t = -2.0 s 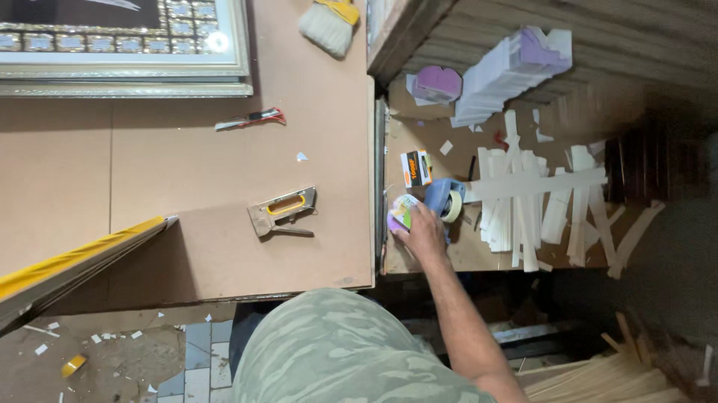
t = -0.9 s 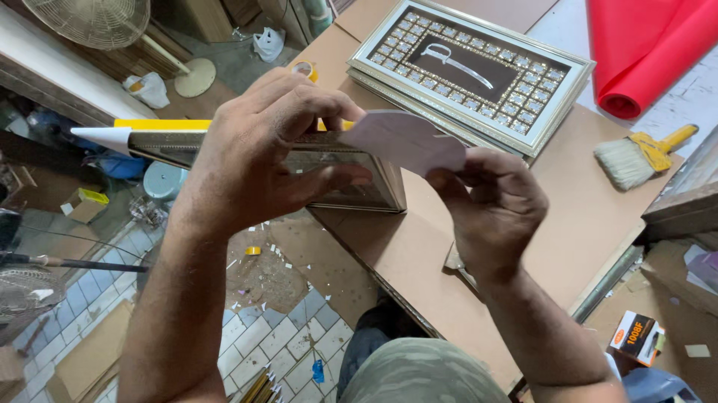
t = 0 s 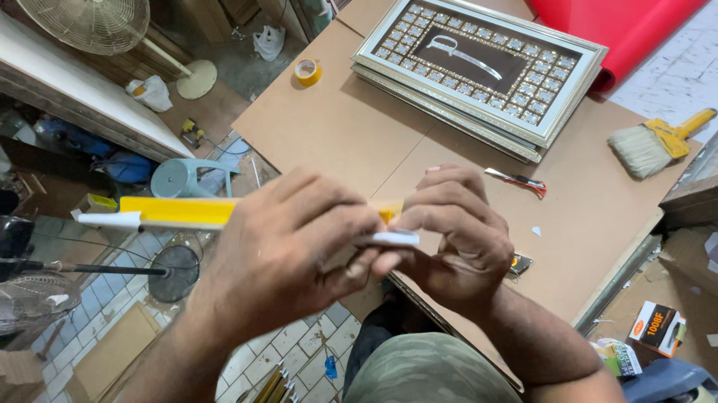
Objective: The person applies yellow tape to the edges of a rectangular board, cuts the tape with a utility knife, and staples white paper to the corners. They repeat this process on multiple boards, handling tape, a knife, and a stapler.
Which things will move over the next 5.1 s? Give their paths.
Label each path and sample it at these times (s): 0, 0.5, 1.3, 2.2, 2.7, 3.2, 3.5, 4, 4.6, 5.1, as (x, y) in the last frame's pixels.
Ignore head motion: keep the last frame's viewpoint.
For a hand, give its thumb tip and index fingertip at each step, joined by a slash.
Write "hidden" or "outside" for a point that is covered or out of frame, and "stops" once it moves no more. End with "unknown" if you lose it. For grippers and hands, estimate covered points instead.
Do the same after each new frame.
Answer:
yellow-edged framed board: (224, 215) (309, 248) (332, 217) (339, 223) (334, 220) (331, 252) (267, 302) outside outside outside
white paper corner piece: (390, 238) (379, 328) (439, 269) (437, 269) (428, 270) (438, 314) (327, 357) outside outside outside
metal staple gun with yellow grip: (519, 264) (519, 264) (480, 253) (452, 280) (491, 283) (493, 295) stops
left hand: (383, 256)/(364, 226) (291, 358)/(313, 304) (442, 284)/(437, 262) (438, 278)/(435, 261) (338, 268)/(302, 266) (305, 302)/(308, 286) (227, 352)/(245, 330) outside outside outside
right hand: (373, 258)/(399, 222) (392, 330)/(399, 326) (454, 276)/(458, 252) (435, 282)/(453, 285) (472, 291)/(491, 282) (425, 249)/(416, 256) (323, 265)/(319, 270) (166, 375)/(176, 377) (268, 399)/(272, 388) outside/(271, 391)

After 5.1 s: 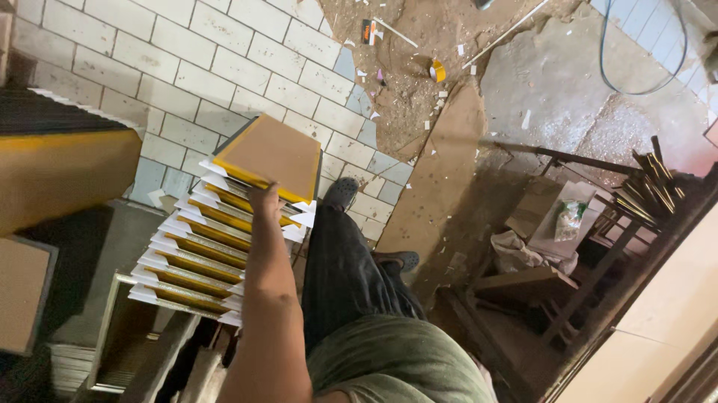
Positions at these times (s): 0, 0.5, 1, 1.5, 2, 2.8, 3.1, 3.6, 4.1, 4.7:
yellow-edged framed board: (267, 159) (295, 167) (380, 212) hidden hidden hidden hidden hidden hidden hidden
white paper corner piece: (305, 207) (320, 215) hidden hidden hidden hidden hidden hidden hidden hidden
left hand: (286, 162)/(256, 161) (302, 184)/(267, 197) (427, 187)/(385, 179) (516, 169)/(494, 153) outside outside outside outside outside outside
right hand: (448, 340)/(451, 325) (470, 335)/(474, 327) (515, 354)/(514, 358) (691, 284)/(708, 281) outside outside outside outside outside outside

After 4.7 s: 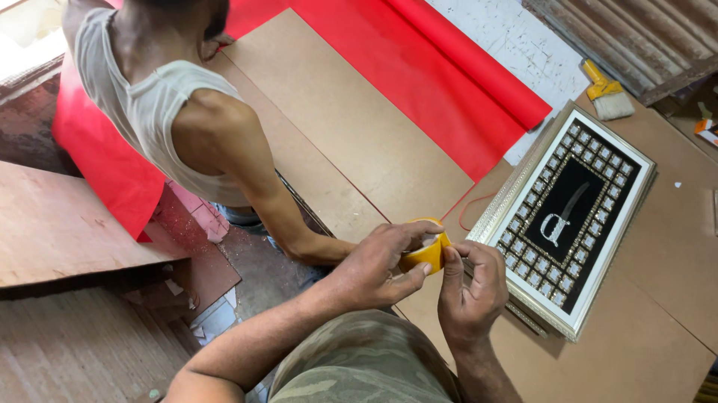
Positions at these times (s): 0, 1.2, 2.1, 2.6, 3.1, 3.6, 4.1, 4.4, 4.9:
yellow tape roll: (424, 249) (354, 198) (340, 173) (328, 179) (336, 180) (340, 180) (386, 234) (480, 373) outside
left hand: (427, 272)/(435, 226) (363, 216)/(369, 203) (342, 196)/(350, 186) (324, 202)/(331, 187) (328, 208)/(344, 190) (333, 210)/(346, 195) (373, 259)/(389, 247) (457, 394)/(475, 386) outside
right hand: (448, 250)/(456, 250) (369, 212)/(380, 205) (358, 197)/(365, 190) (332, 194)/(341, 185) (336, 204)/(348, 191) (343, 203)/(353, 182) (389, 256)/(404, 247) outside outside

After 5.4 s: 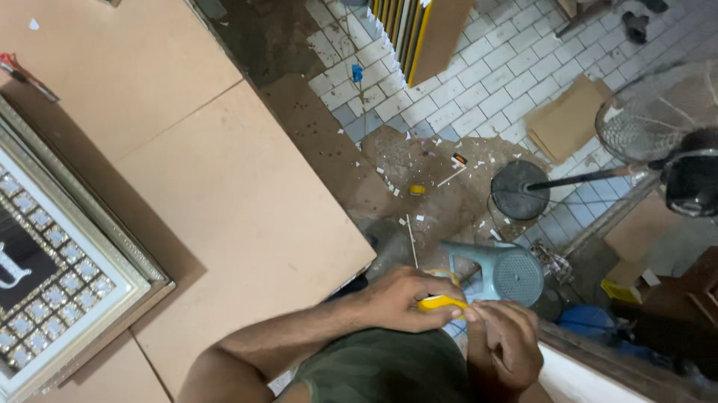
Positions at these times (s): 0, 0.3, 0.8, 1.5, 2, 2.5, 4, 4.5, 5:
yellow tape roll: (441, 294) (487, 195) (336, 157) (111, 329) (167, 270) (281, 235) (331, 190) (302, 107) outside
sword picture frame with brown backing: (28, 257) (28, 257) (28, 257) outside (25, 238) (126, 222) (208, 159) (215, 166) (203, 143)
left hand: (450, 318)/(461, 304) (505, 204)/(510, 193) (336, 147)/(337, 147) (86, 302)/(93, 345) (152, 245)/(168, 273) (255, 230)/(278, 248) (305, 209)/(327, 213) (293, 109)/(297, 119) outside/(140, 1)
right hand: (470, 304)/(478, 303) (520, 208)/(531, 199) (465, 65)/(466, 60) outside outside outside (145, 47)/(125, 52) (155, 57)/(117, 64) outside/(122, 8)

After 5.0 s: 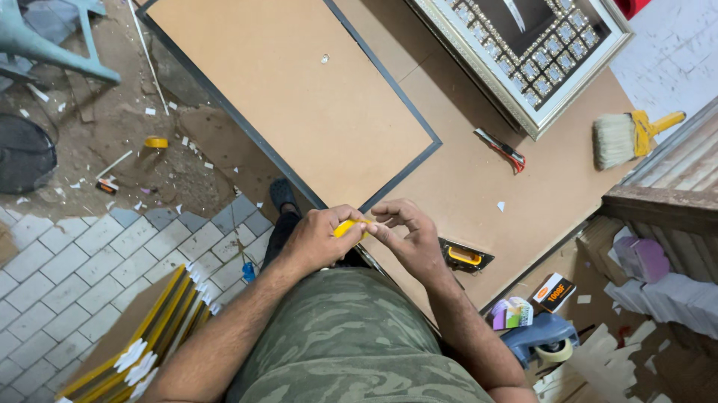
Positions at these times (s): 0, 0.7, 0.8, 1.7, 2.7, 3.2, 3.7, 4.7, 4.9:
yellow tape roll: (349, 229) (325, 249) (329, 241) (332, 234) (336, 230) (330, 233) (323, 235) stops
red utility knife: (500, 149) (500, 149) (500, 149) (500, 149) (500, 149) (489, 159) (368, 217) (346, 234) (341, 230)
left hand: (365, 226)/(361, 225) (339, 251)/(333, 239) (342, 242)/(336, 230) (346, 224)/(341, 228) (351, 217)/(343, 221) (345, 221)/(337, 225) (334, 220)/(332, 221) (324, 221)/(325, 218) (324, 220)/(324, 217)
right hand: (371, 229)/(376, 212) (442, 152)/(445, 152) (437, 144)/(442, 144) (431, 137)/(436, 136) (387, 201)/(399, 149) (489, 166)/(496, 159) (364, 231)/(367, 212) (343, 242)/(344, 229) (339, 239)/(343, 226)

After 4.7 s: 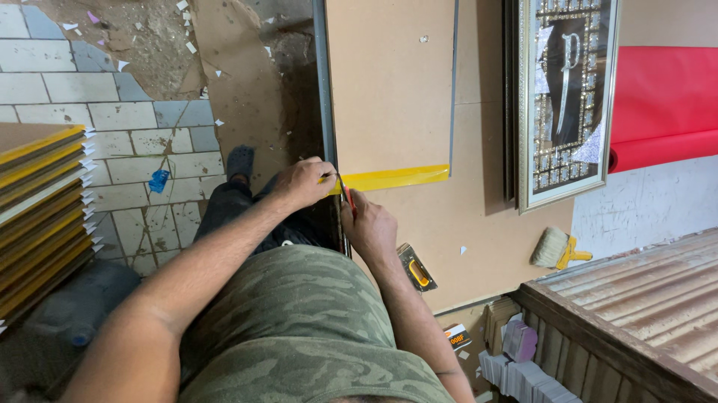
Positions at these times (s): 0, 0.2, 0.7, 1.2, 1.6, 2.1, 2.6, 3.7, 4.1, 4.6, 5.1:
yellow tape roll: (328, 182) (328, 183) (321, 178) (351, 141) (344, 147) (345, 149) (346, 153) (371, 116) outside outside outside
red utility knife: (347, 197) (344, 191) (395, 169) (412, 120) stops
left hand: (343, 172)/(341, 170) (343, 172)/(341, 169) (335, 169)/(333, 166) (379, 180)/(382, 146) (354, 176)/(368, 158) (352, 187)/(367, 162) (350, 184)/(368, 164) (374, 129)/(400, 133) (311, 5)/(316, 1) outside outside
right hand: (343, 202)/(348, 191) (341, 197)/(347, 188) (389, 176)/(401, 166) (378, 177)/(370, 157) (427, 174)/(423, 154) (391, 181)/(395, 158) (489, 158)/(498, 142) (366, 139)/(377, 136) (342, 212)/(339, 214) (356, 204)/(352, 208) (358, 202)/(353, 206)

